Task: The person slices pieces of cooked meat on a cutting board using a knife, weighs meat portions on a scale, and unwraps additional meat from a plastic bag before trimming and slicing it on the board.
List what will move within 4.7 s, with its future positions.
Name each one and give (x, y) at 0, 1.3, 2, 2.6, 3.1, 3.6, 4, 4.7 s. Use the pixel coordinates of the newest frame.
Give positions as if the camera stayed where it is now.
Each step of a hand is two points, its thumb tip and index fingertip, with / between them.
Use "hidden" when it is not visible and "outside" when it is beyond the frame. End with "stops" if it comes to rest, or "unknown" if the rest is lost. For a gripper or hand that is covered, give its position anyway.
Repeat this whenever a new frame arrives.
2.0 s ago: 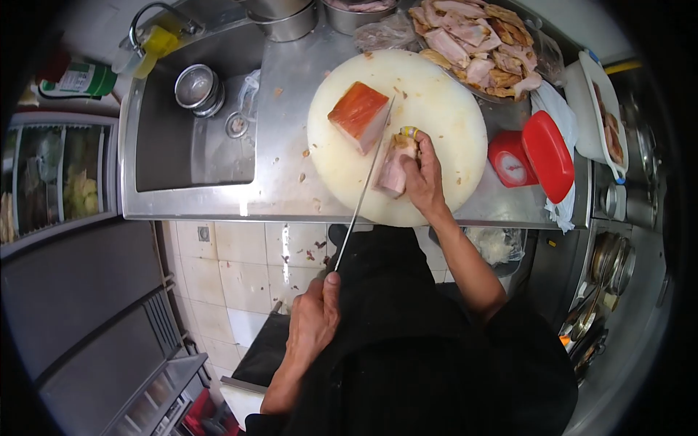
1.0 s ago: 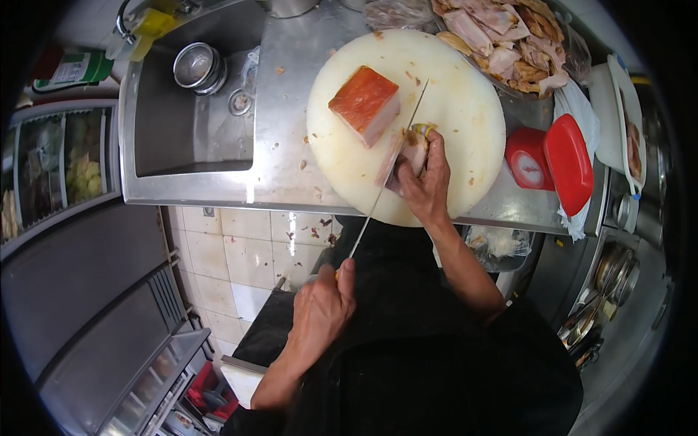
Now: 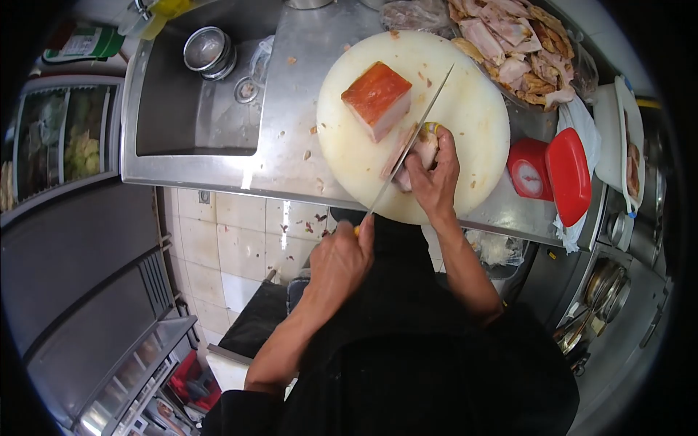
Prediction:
long knife with yellow handle: (397, 167) (371, 198) (336, 150) (295, 173) (314, 176) (311, 165) (302, 176) (296, 176)
smaller block of cooked pork: (419, 157) (417, 159) (458, 168) stops
flat pink pork slice: hidden (392, 150) (382, 146) (454, 85) (516, 15) (524, 19) stops
left hand: (369, 221)/(350, 242) (343, 240)/(329, 264) (304, 216)/(307, 240) (279, 251)/(295, 282) (307, 253)/(320, 282) (303, 245)/(317, 272) (295, 250)/(308, 277) (279, 249)/(291, 274)
right hand: (412, 154)/(429, 130) (412, 152)/(434, 131) (390, 162)/(418, 121) (460, 81)/(465, 71) (527, 12)/(532, 4) (550, 39)/(548, 21) (487, 132)/(487, 81) (448, 181)/(460, 135)

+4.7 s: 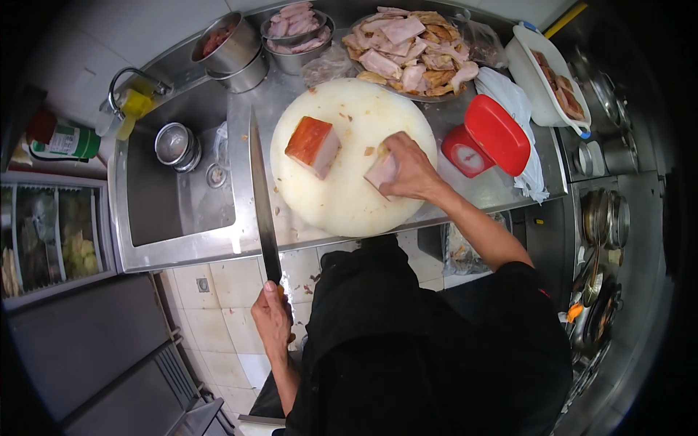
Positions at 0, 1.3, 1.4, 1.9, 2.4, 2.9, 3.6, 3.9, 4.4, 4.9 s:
long knife with yellow handle: (265, 220) (283, 223) (279, 226) (277, 252) (320, 199) (398, 101) (382, 105) (384, 112) (243, 190) (241, 243)
smaller block of cooked pork: (385, 171) (499, 127) (497, 127) (494, 130) (495, 127) (550, 77) (552, 68) stops
larger block of pork with red-brown skin: (313, 146) (313, 146) (313, 146) (313, 146) (313, 146) (313, 146) (313, 146) (313, 146) (313, 146) (327, 162)
left hand: (266, 281)/(284, 303) (269, 270)/(279, 291) (267, 276)/(277, 296) (264, 296)/(278, 311) (304, 258)/(316, 281) (411, 154)/(397, 182) (420, 170)/(404, 180) (408, 144)/(412, 181) (259, 255)/(281, 276) (247, 299)/(268, 314)
right hand: (386, 186)/(382, 147) (493, 139)/(505, 113) (490, 140)/(503, 113) (495, 135)/(515, 108) (486, 143)/(494, 108) (545, 92)/(543, 63) (546, 65)/(546, 57) (559, 28)/(555, 15) (404, 116)/(360, 93) (339, 169)/(314, 148)

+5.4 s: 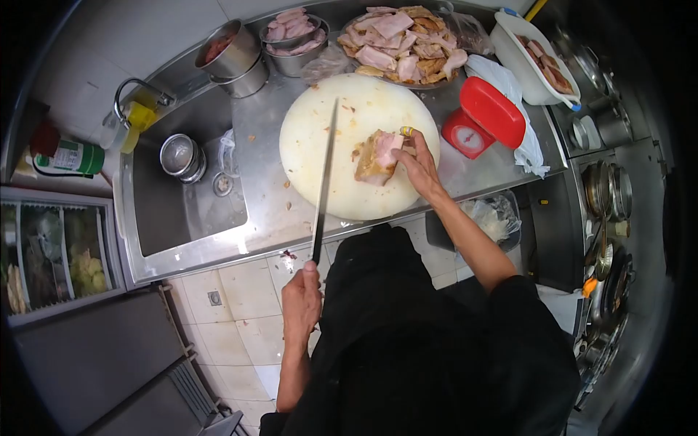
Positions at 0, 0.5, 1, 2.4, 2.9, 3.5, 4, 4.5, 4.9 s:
long knife with yellow handle: (322, 207) (362, 184) (359, 193) (348, 186) (290, 187) (269, 208) (285, 191) (288, 199) (284, 202)
pork slice with browned edge: hidden hidden (364, 156) (353, 147) (330, 157) (420, 32) (413, 17) (417, 20) (421, 22)
left hand: (309, 262)/(318, 285) (345, 234)/(342, 262) (340, 246)/(333, 274) (333, 231)/(325, 257) (287, 236)/(306, 267) (280, 259)/(304, 286) (297, 241)/(322, 268) (301, 242)/(325, 269) (292, 250)/(315, 276)
right hand: (392, 158)/(403, 133) (386, 150)/(387, 130) (381, 152)/(388, 132) (382, 154)/(386, 136) (340, 163)/(318, 147) (421, 35)/(425, 15) (419, 19)/(419, 1) (402, 27)/outside (391, 167)/(373, 156)

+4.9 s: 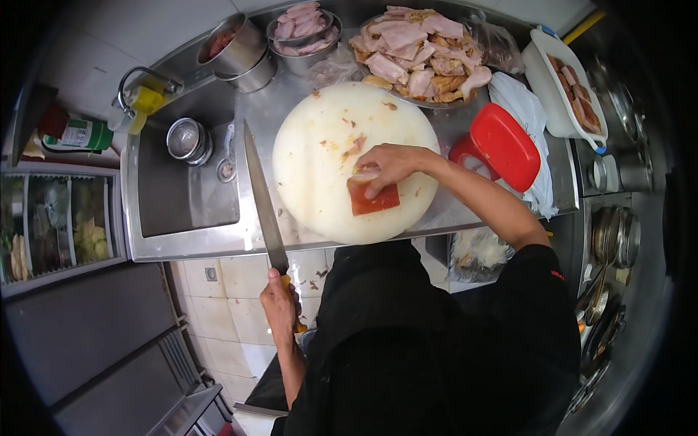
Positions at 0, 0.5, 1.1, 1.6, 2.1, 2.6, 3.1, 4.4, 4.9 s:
long knife with yellow handle: (268, 220) (266, 237) (267, 244) (259, 256) (265, 244) (326, 172) (370, 157) (384, 177) (355, 205)
larger block of pork with red-brown skin: (373, 192) (395, 166) (503, 139) (506, 149) (500, 140) (591, 89) (568, 85) stops
left hand: (270, 269)/(291, 293) (260, 271)/(280, 294) (252, 272)/(270, 294) (249, 283)/(267, 302) (258, 275)/(274, 297) (306, 219)/(314, 245) (376, 222)/(361, 228) (377, 228)/(388, 256) (358, 255)/(369, 282)
right hand: (380, 198)/(366, 180) (400, 191)/(394, 152) (500, 155)/(511, 125) (510, 153)/(522, 119) (494, 157)/(507, 124) (586, 103)/(595, 82) (568, 85)/(565, 70) (509, 138)/(508, 141) (505, 119)/(502, 122)

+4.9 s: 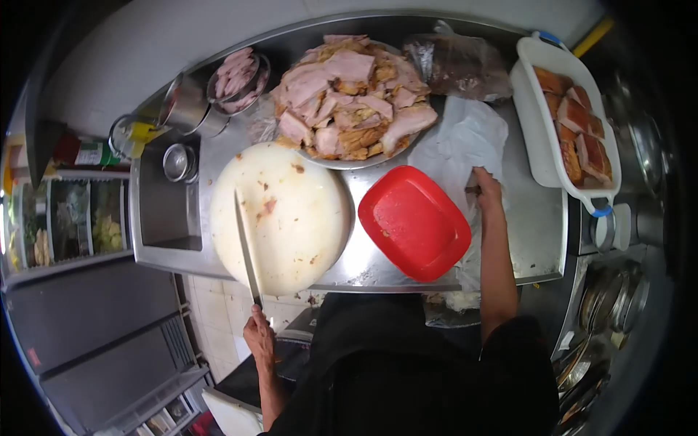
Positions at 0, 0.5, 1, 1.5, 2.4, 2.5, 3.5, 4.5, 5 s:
long knife with yellow handle: (249, 268) (245, 243) (247, 247) (243, 252) (216, 234) stops
white plastic bag: (467, 153) (449, 143) (448, 140) (487, 189) (371, 239) (334, 236) (211, 131) (220, 139) (432, 280)
large meat slab in clear film: hidden hidden hidden hidden hidden hidden (272, 238) (281, 222) (281, 222)
left hand: (254, 306)/(268, 326) (246, 284)/(251, 308) (250, 284)/(259, 309) (244, 287)/(250, 311) (254, 338)/(255, 318) (245, 328)/(250, 318) (78, 115)/(88, 121) (60, 267)/(76, 248) (266, 339)/(277, 308)
right hand: (470, 163)/(472, 164) (456, 148)/(454, 150) (452, 144)/(447, 144) (503, 183)/(500, 178) (354, 281)/(356, 251) (331, 274)/(331, 245) (287, 260)/(271, 228) (188, 254)/(171, 217) (437, 356)/(457, 347)

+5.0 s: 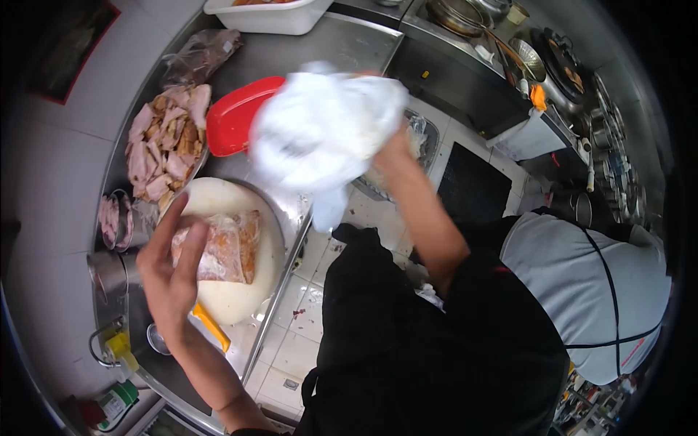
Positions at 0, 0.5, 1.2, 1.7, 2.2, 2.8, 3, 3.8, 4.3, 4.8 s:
long knife with yellow handle: (196, 308) (196, 308) (196, 347) (240, 360) (243, 365) (247, 366) (250, 364) (244, 348) (248, 363) (268, 357)
white plastic bag: (325, 131) (411, 153) stops
large meat slab in clear film: (220, 246) (220, 246) (214, 241) (207, 262) (215, 232) (213, 236) (206, 249) (216, 257) (219, 250) (223, 249)
left hand: (196, 231)/(181, 202) (202, 329)/(192, 337) (236, 359)/(239, 360) (291, 370)/(295, 369) (295, 372)/(299, 372) (301, 370)/(305, 369) (302, 368)/(307, 368) (299, 362)/(304, 364) (307, 378)/(312, 378) (322, 381)/(335, 387)
right hand: (342, 103)/(339, 84) (406, 106)/(414, 88) (224, 227)/(217, 226) (163, 299)/(147, 287) (210, 279)/(192, 276) (201, 304)/(197, 293) (183, 310)/(178, 303) (204, 265)/(173, 260) (217, 246)/(204, 262) (188, 251)/(186, 261)

